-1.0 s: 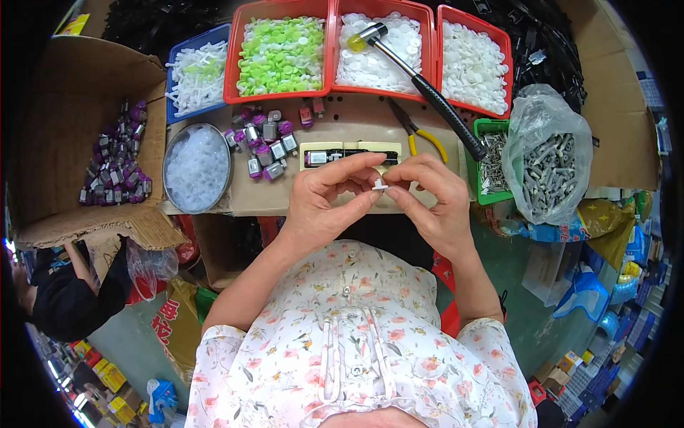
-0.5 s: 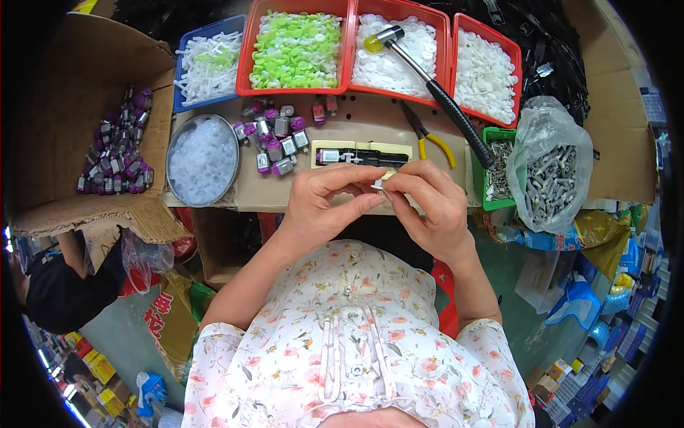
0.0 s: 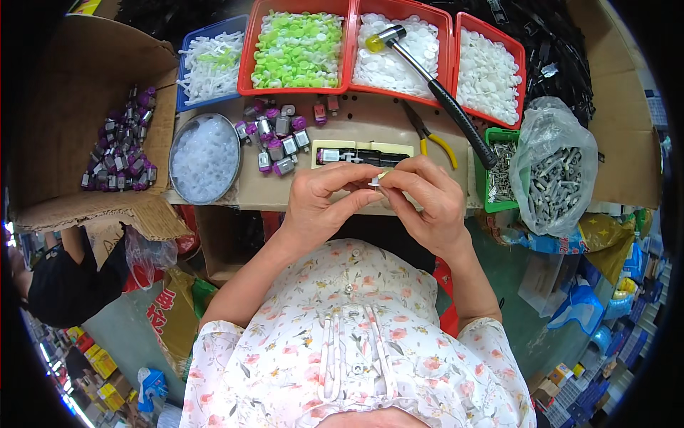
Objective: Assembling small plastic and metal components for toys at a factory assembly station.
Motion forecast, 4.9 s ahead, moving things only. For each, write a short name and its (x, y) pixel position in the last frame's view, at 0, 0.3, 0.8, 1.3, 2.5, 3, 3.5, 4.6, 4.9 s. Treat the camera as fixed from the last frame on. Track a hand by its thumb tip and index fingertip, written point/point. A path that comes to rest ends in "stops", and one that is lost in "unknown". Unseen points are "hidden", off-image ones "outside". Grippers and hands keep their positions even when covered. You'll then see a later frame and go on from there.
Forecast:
small white plastic gear piece: (376, 181) (373, 179) (369, 159) (370, 158) (365, 160) (367, 161) (356, 163) stops
left hand: (375, 198)/(379, 171) (373, 195)/(374, 168) (354, 193)/(358, 173) (356, 192)/(359, 171) (355, 188)/(364, 169) (355, 186)/(364, 170) (349, 185)/(358, 169) (354, 187)/(363, 167) (357, 185)/(365, 163)
right hand: (388, 189)/(386, 180) (385, 189)/(383, 180) (383, 166)/(380, 158) (384, 164)/(382, 156) (385, 169)/(372, 152) (388, 169)/(376, 151) (392, 184)/(367, 162) (391, 171)/(373, 154) (390, 163)/(373, 148)

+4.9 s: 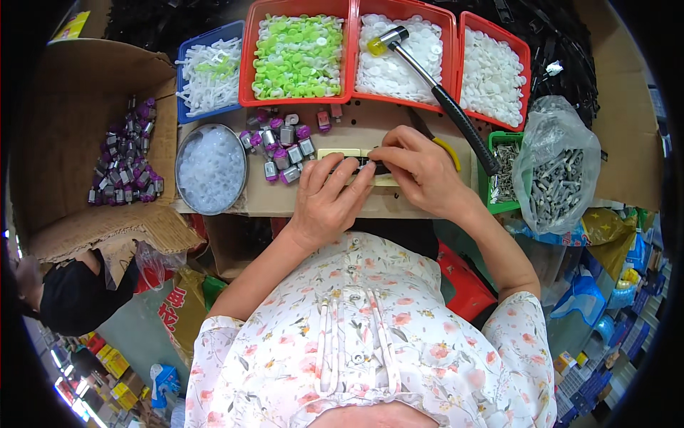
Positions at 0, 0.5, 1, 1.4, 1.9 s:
left hand: (362, 189)/(370, 168) (365, 184)/(369, 167) (357, 171)/(361, 161) (362, 178)/(366, 160) (359, 173)/(360, 159)
right hand: (394, 167)/(378, 154) (395, 168)/(373, 157) (384, 172)/(377, 158) (401, 168)/(398, 157) (527, 183)/(530, 175)

